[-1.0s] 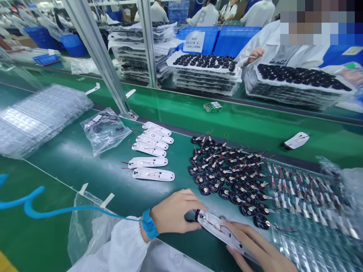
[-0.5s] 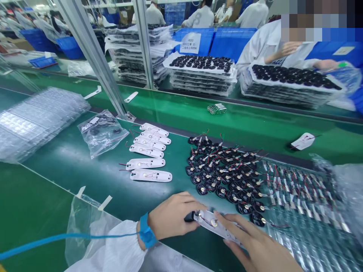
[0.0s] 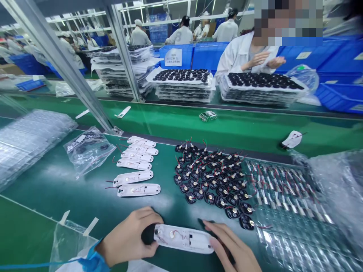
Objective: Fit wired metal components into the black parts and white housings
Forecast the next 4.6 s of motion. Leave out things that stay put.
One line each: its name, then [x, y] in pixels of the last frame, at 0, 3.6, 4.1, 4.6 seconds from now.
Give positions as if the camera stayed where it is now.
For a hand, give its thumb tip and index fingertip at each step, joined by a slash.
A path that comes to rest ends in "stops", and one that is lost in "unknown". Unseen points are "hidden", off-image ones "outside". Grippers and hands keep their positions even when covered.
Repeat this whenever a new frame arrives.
white plastic housing: [184, 239] [212, 133] stops
white plastic housing: [139, 190] [215, 247] [214, 250] [211, 245]
black wired part: [149, 234] [199, 137] stops
black wired part: [191, 198] hidden hidden [174, 229]
left hand: [150, 240]/[164, 229] [190, 233]/[189, 238] [188, 234]/[189, 240] [183, 238]/[187, 205]

